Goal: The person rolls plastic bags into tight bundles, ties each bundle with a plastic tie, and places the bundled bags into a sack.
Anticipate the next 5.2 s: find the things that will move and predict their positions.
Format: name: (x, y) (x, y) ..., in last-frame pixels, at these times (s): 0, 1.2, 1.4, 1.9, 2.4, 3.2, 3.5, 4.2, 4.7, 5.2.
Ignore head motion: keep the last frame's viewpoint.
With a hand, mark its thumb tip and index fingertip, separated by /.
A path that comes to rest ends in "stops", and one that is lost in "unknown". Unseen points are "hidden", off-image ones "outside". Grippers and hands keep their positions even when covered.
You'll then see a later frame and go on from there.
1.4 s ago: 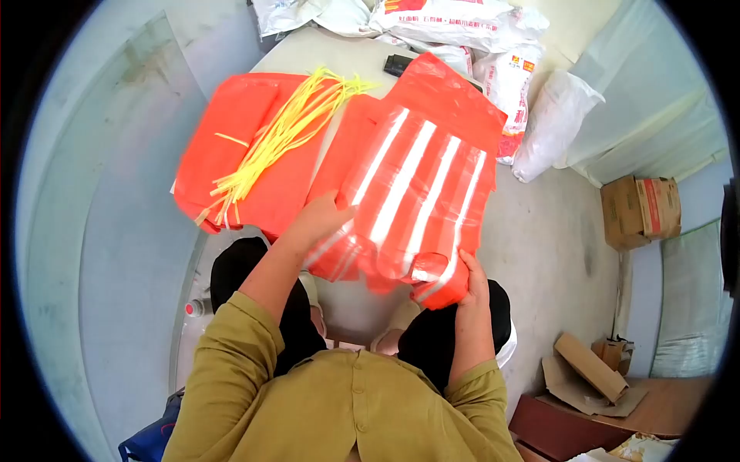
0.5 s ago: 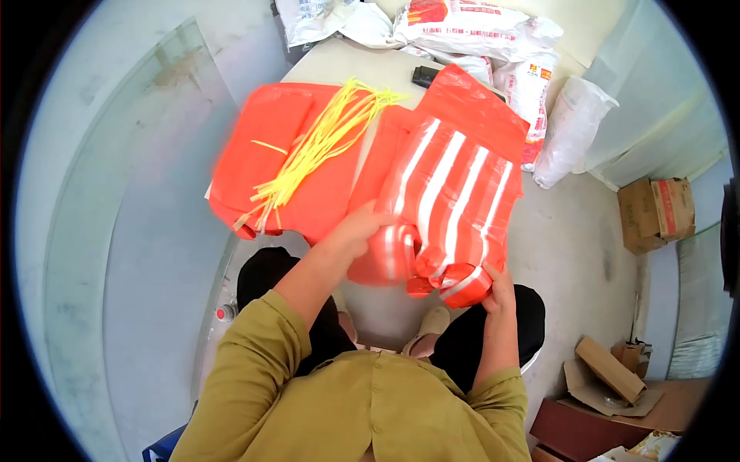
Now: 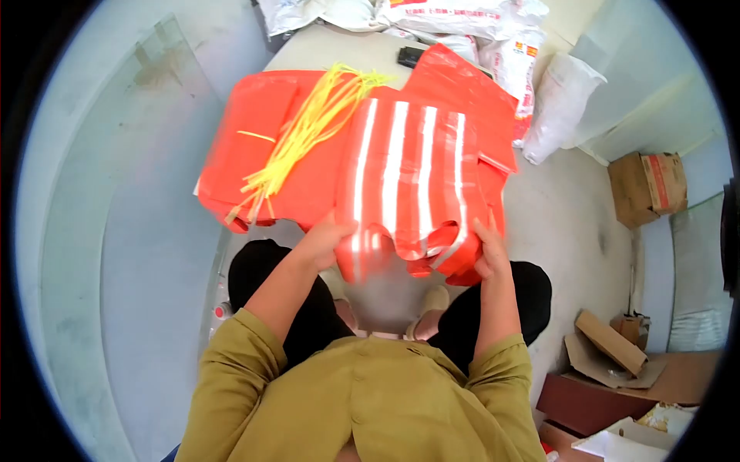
bundle of red and white striped plastic bags: hidden hidden hidden hidden hidden (418, 181) (412, 183) (407, 182) (409, 180) (404, 189)
left hand: (360, 221)/(362, 207) (347, 235)/(325, 211) (349, 235)/(326, 211) (347, 230)/(331, 199) (383, 194)/(375, 162) (375, 226)/(380, 200) (390, 242)/(394, 221) (325, 196)/(330, 189) (330, 180)/(335, 174) (342, 242)/(323, 219)
right hand: (471, 221)/(480, 207) (495, 237)/(475, 229) (492, 227)/(478, 216) (489, 227)/(479, 215) (445, 208)/(454, 183) (409, 259)/(410, 241) (416, 244)/(416, 230) (421, 221)/(418, 217) (426, 219)/(420, 213) (417, 234)/(410, 228)

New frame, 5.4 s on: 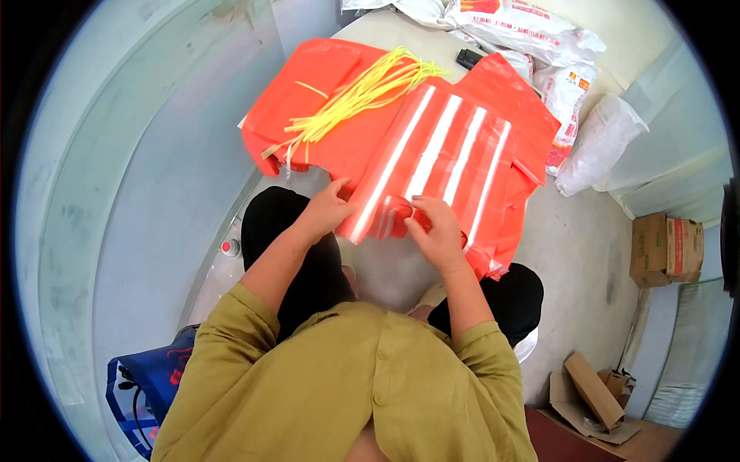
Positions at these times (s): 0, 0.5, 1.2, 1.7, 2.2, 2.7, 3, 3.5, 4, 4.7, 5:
bundle of red and white striped plastic bags: (435, 167) (437, 165) (444, 164) (448, 164) (450, 163) (448, 166) (449, 165) (451, 166) (448, 158) stops
left hand: (354, 207)/(348, 182) (347, 193)/(359, 175) (404, 175)/(409, 169) (421, 204)/(437, 203) (417, 213)/(435, 205) (428, 198)/(428, 192) (429, 197)/(430, 194) (418, 216)/(435, 209) (414, 216)/(428, 210) (420, 218)/(427, 215) (418, 215)/(440, 210)
right hand: (408, 220)/(416, 199) (369, 220)/(368, 201) (441, 204)/(447, 196) (446, 229)/(449, 211) (442, 216)/(444, 214) (500, 221)/(504, 212) (492, 220)/(504, 208) (478, 253)/(488, 231) (463, 198)/(452, 186) (449, 197)/(445, 185) (446, 202)/(450, 186)

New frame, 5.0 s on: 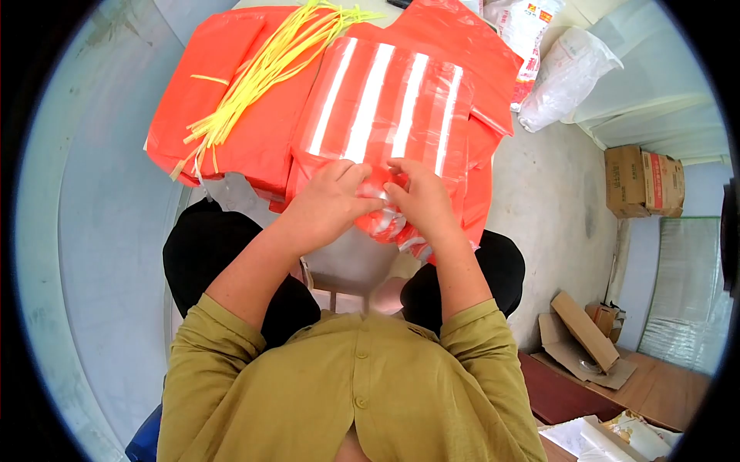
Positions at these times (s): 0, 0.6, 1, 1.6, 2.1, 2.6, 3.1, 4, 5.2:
bundle of red and white striped plastic bags: (384, 127) (385, 128) (384, 126) (382, 126) (382, 150) (383, 157) (388, 169) (408, 186) (408, 177)
left hand: (356, 212)/(382, 201) (370, 186)/(362, 182) (368, 190)/(373, 173) (347, 183)/(363, 168) (329, 180)/(319, 173) (327, 159)/(315, 155) (320, 188)/(326, 164) (325, 160)/(321, 169) (381, 212)/(399, 168)
right hand: (390, 184)/(392, 161) (397, 202)/(396, 190) (390, 208)/(388, 186) (399, 193)/(389, 172) (413, 173)/(417, 176) (440, 184)/(444, 167) (445, 202)/(446, 188) (485, 209)/(479, 209) (420, 211)/(436, 174)

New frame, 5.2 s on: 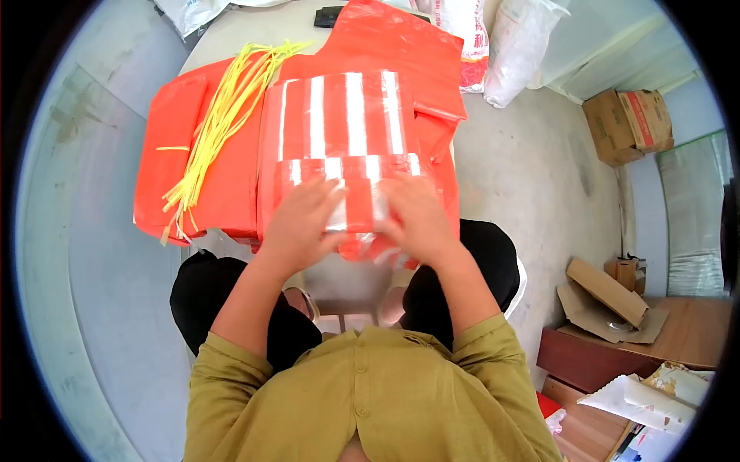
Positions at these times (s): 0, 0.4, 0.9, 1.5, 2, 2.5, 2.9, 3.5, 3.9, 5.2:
bundle of red and white striped plastic bags: (356, 194) (354, 196) (350, 184) (344, 161) (354, 161) (354, 166) (351, 169) (352, 171) (359, 164) (347, 178)
left hand: (340, 233)/(342, 188) (312, 234)/(324, 191) (299, 210)/(297, 183) (313, 185)/(324, 147) (302, 200)/(308, 176) (322, 198)/(329, 164) (310, 202)/(335, 175) (313, 205)/(334, 180) (317, 207)/(333, 181) (309, 222)/(317, 191)
right hand: (378, 222)/(384, 183) (390, 231)/(380, 185) (407, 191)/(403, 171) (372, 179)/(355, 149) (418, 126)/(409, 112) (346, 214)/(334, 198) (371, 176)/(371, 159) (375, 148)/(376, 140) (315, 188)/(309, 171) (376, 156)/(387, 124)

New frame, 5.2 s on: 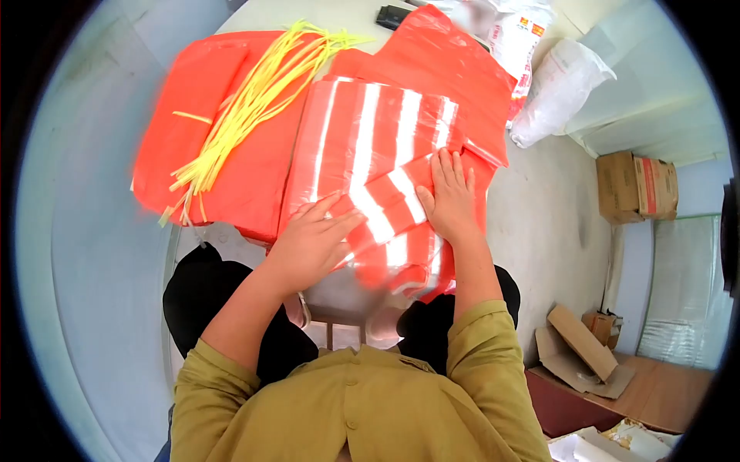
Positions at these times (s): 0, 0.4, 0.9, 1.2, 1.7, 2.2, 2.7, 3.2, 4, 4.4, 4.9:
bundle of red and white striped plastic bags: (388, 204) (386, 206) (387, 197) (379, 195) (376, 194) (384, 203) (368, 204) (394, 215) (398, 212) (400, 217) (395, 218)
yellow plastic tie: hidden hidden hidden hidden hidden (250, 143) (299, 140) (331, 179) (365, 197) (380, 196) (393, 188)
left hand: (343, 246)/(359, 215) (344, 252)/(356, 237) (353, 274)/(366, 268) (345, 258)/(352, 249) (243, 195)/(221, 175) (256, 194)/(255, 181) (348, 253)/(360, 247) (381, 236)/(369, 188) (371, 237)/(370, 190) (376, 240)/(377, 198) (348, 197)/(353, 188)
right hand: (419, 185)/(436, 155) (423, 190)/(437, 164) (374, 207)/(407, 161) (369, 207)/(413, 160) (368, 205)/(405, 160) (378, 199)/(417, 165) (367, 194)/(402, 168) (401, 232)/(435, 190) (461, 228)/(461, 234) (416, 209)/(401, 194) (398, 211)/(395, 190)

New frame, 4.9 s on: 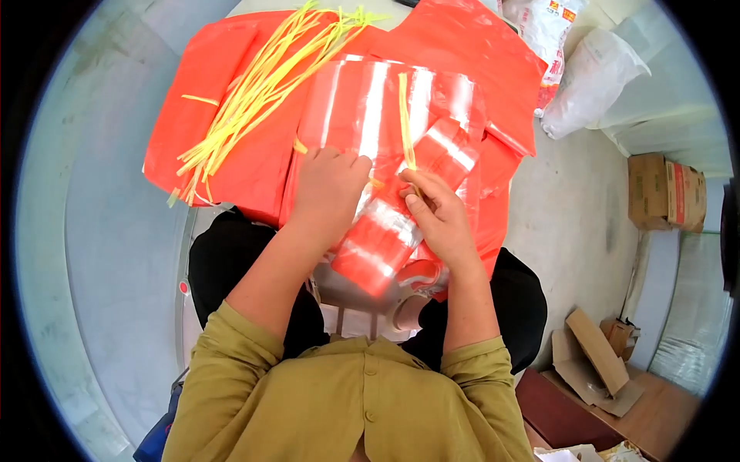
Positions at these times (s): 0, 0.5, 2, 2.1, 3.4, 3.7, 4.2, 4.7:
yellow plastic tie: (402, 173) (414, 192) (410, 203) (411, 204) (417, 191) (418, 196) (416, 202) (412, 205)
left hand: (353, 180)/(359, 171) (394, 190)/(412, 169) (387, 189)/(371, 183) (387, 189)/(369, 185) (405, 200)/(403, 198) (405, 203)/(403, 201) (401, 201)/(399, 200) (385, 181)/(381, 175)
right hand: (406, 198)/(405, 175) (408, 196)/(404, 191) (438, 220)/(440, 222) (437, 220)/(440, 223) (417, 199)/(416, 190) (416, 206)/(417, 193) (417, 215)/(411, 205) (424, 232)/(421, 222)

